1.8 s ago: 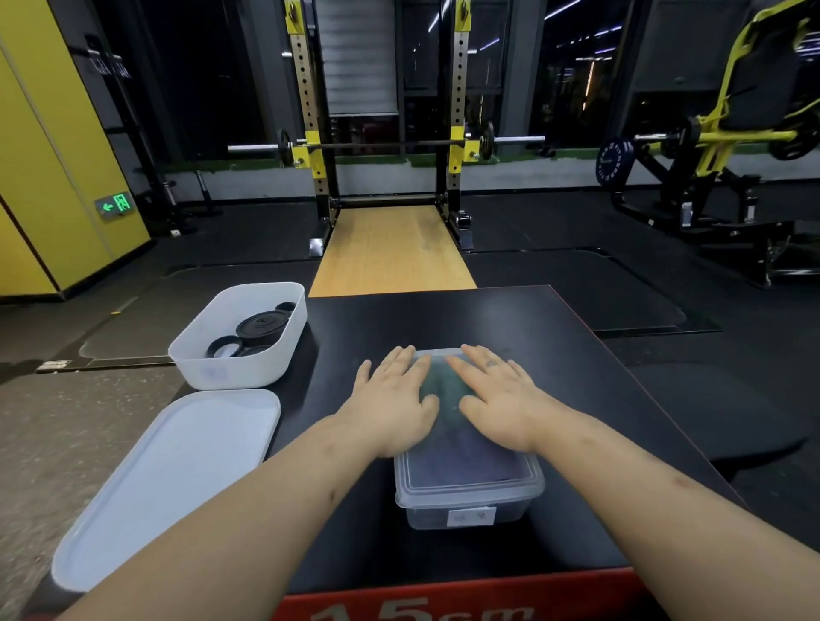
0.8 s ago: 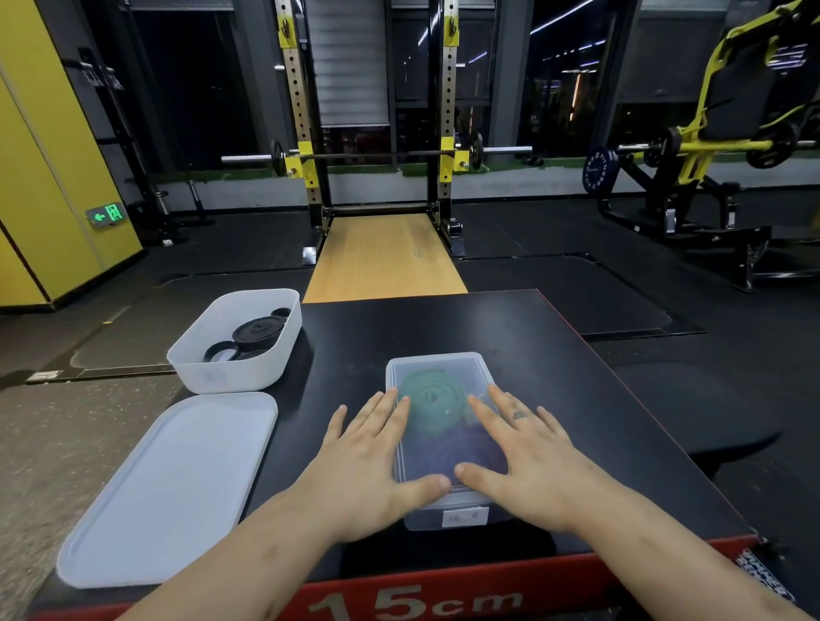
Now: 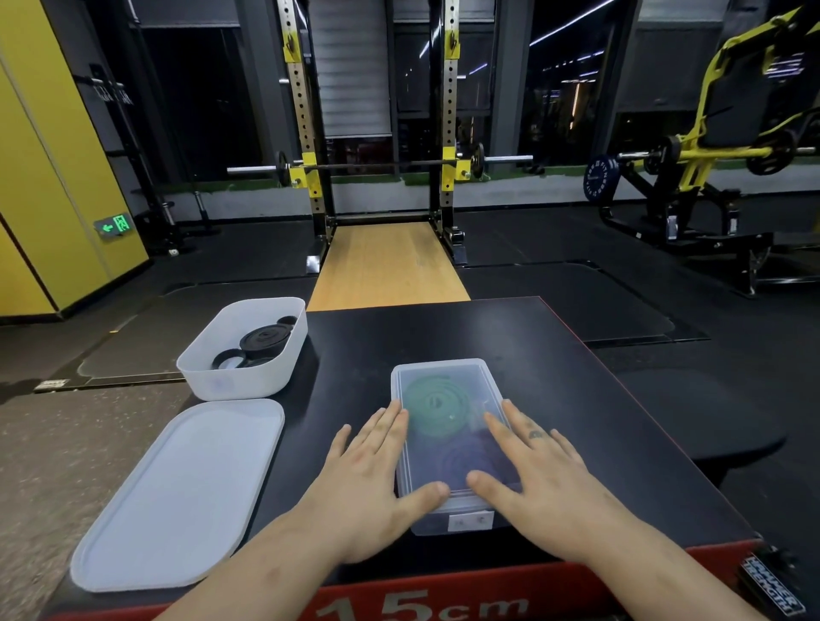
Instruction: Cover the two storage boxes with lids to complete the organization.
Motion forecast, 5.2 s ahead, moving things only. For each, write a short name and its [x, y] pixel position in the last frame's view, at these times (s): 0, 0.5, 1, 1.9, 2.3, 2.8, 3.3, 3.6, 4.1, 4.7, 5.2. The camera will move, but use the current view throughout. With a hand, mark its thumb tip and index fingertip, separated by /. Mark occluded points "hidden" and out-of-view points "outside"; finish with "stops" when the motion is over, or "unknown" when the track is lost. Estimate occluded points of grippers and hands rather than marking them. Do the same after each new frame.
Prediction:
clear plastic box with lid: [451, 442] [455, 438] [486, 405] [520, 344] [520, 337] [521, 332] [531, 327] stops
white storage box with black bands: [245, 348] [245, 348] [245, 348] [245, 348] [245, 348] [245, 348] [245, 348] [245, 348] [245, 348] [272, 345] [331, 342]
left hand: [440, 483]/[404, 404] [448, 473]/[411, 399] [486, 425]/[449, 368] [529, 340]/[494, 307] [530, 330]/[495, 301] [525, 318]/[500, 289] [403, 316]/[398, 295] [300, 331]/[303, 319] [213, 366]/[206, 337] [240, 367]/[222, 338] [311, 367]/[295, 337]
right hand: [474, 469]/[488, 406] [478, 461]/[492, 401] [511, 415]/[521, 370] [545, 332]/[548, 310] [543, 323]/[548, 303] [538, 313]/[541, 292] [424, 318]/[429, 284] [318, 336]/[327, 297] [235, 373]/[254, 335] [266, 377]/[280, 341] [338, 377]/[348, 343]

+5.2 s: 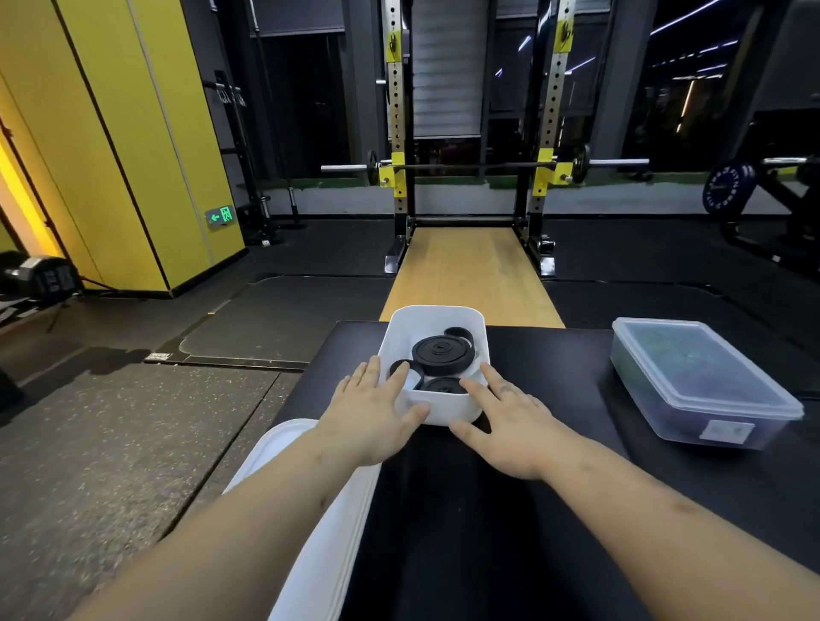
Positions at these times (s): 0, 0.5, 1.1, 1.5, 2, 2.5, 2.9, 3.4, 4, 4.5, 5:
white storage box with black bands: [434, 364] [488, 398] [543, 483] [553, 522] [555, 530] [561, 536] [566, 544] [592, 587] outside outside outside
white plastic lid: [320, 525] [320, 525] [320, 525] [320, 525] [320, 525] [271, 542] [336, 475] [496, 386] [574, 488] [567, 508] [561, 500]
left hand: [424, 401]/[403, 358] [473, 447]/[453, 394] [503, 550]/[483, 496] [503, 582]/[489, 530] [392, 529]/[363, 486] [349, 544]/[353, 528] [340, 553]/[365, 487] [422, 379]/[412, 278] [528, 474]/[477, 405] [509, 490]/[470, 426] [504, 475]/[469, 425]
right hand: [455, 419]/[464, 374] [525, 482]/[531, 423] outside/[611, 549] outside/[622, 570] [631, 585]/[622, 486] [635, 585]/[627, 484] [625, 572]/[619, 483] [623, 531]/[627, 435] [641, 531]/[650, 452] [636, 538]/[634, 467] [622, 521]/[619, 504]

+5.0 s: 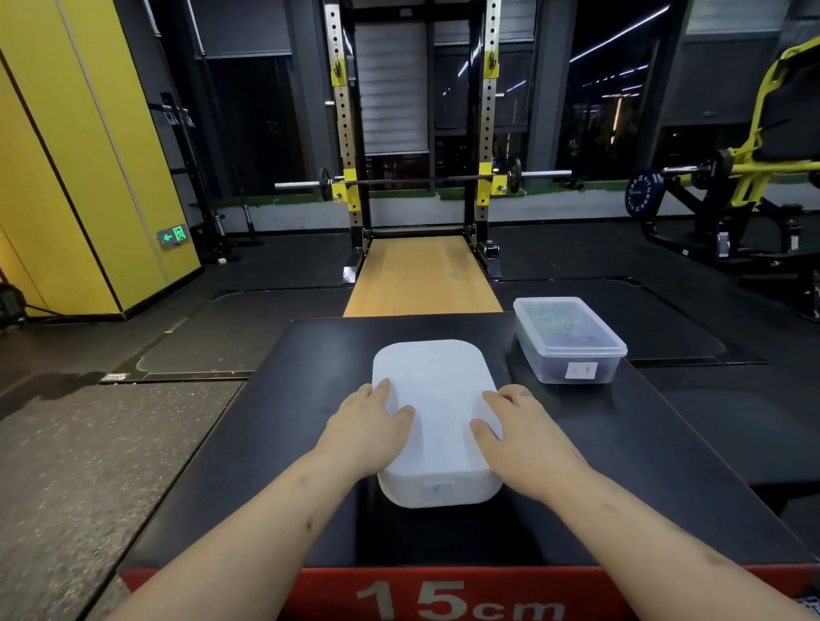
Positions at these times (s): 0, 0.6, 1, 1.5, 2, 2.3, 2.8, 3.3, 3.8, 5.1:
left hand: [404, 401]/[385, 375] [403, 411]/[386, 387] [407, 422]/[389, 404] [408, 423]/[390, 381] [422, 405]/[400, 365] [422, 407]/[401, 369] [428, 392]/[413, 355] [423, 385]/[419, 351] [425, 385]/[418, 355] [427, 432]/[418, 393]
right hand: [478, 418]/[485, 414] [481, 426]/[484, 408] [485, 427]/[489, 413] [465, 424]/[465, 386] [447, 404]/[452, 367] [446, 406]/[451, 370] [439, 388]/[434, 358] [439, 381]/[429, 352] [441, 384]/[432, 354] [451, 432]/[445, 390]

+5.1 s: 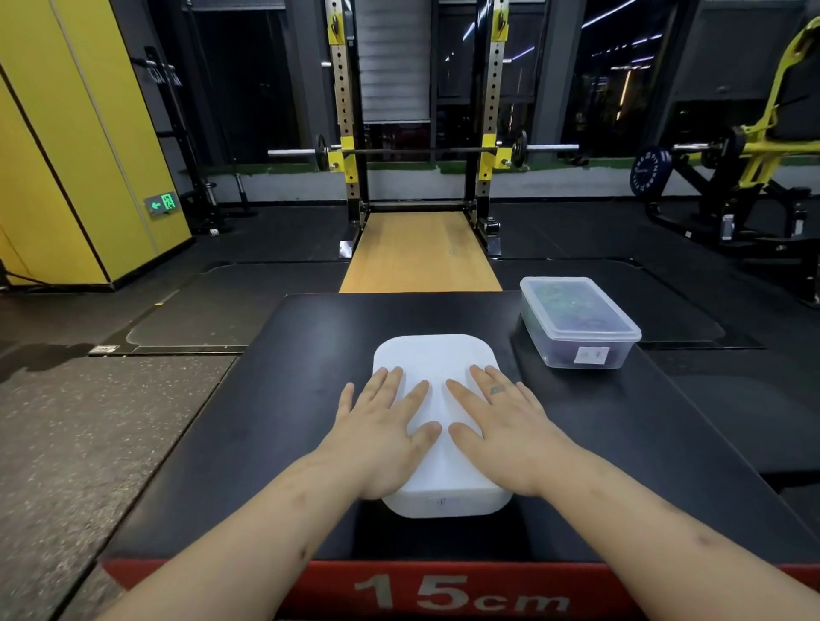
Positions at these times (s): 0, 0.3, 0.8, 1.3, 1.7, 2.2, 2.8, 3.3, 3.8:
white storage box with black bands: [445, 505] [445, 505] [445, 505] [445, 505] [445, 505] [445, 505] [445, 512] [399, 483] [351, 441]
white plastic lid: [439, 412] [440, 420] [441, 422] [442, 420] [442, 419] [441, 419] [442, 419] [396, 396] [347, 361]
left hand: [432, 419]/[422, 376] [448, 465]/[426, 393] [447, 476]/[423, 394] [416, 453]/[400, 389] [418, 408]/[393, 359] [425, 445]/[407, 379] [428, 469]/[407, 397] [380, 441]/[368, 379] [329, 396]/[324, 348]
right hand: [457, 419]/[450, 374] [450, 450]/[453, 385] [452, 460]/[453, 393] [469, 450]/[465, 395] [458, 414]/[461, 367] [469, 444]/[466, 379] [467, 474]/[468, 402] [415, 441]/[422, 380] [355, 394]/[371, 347]

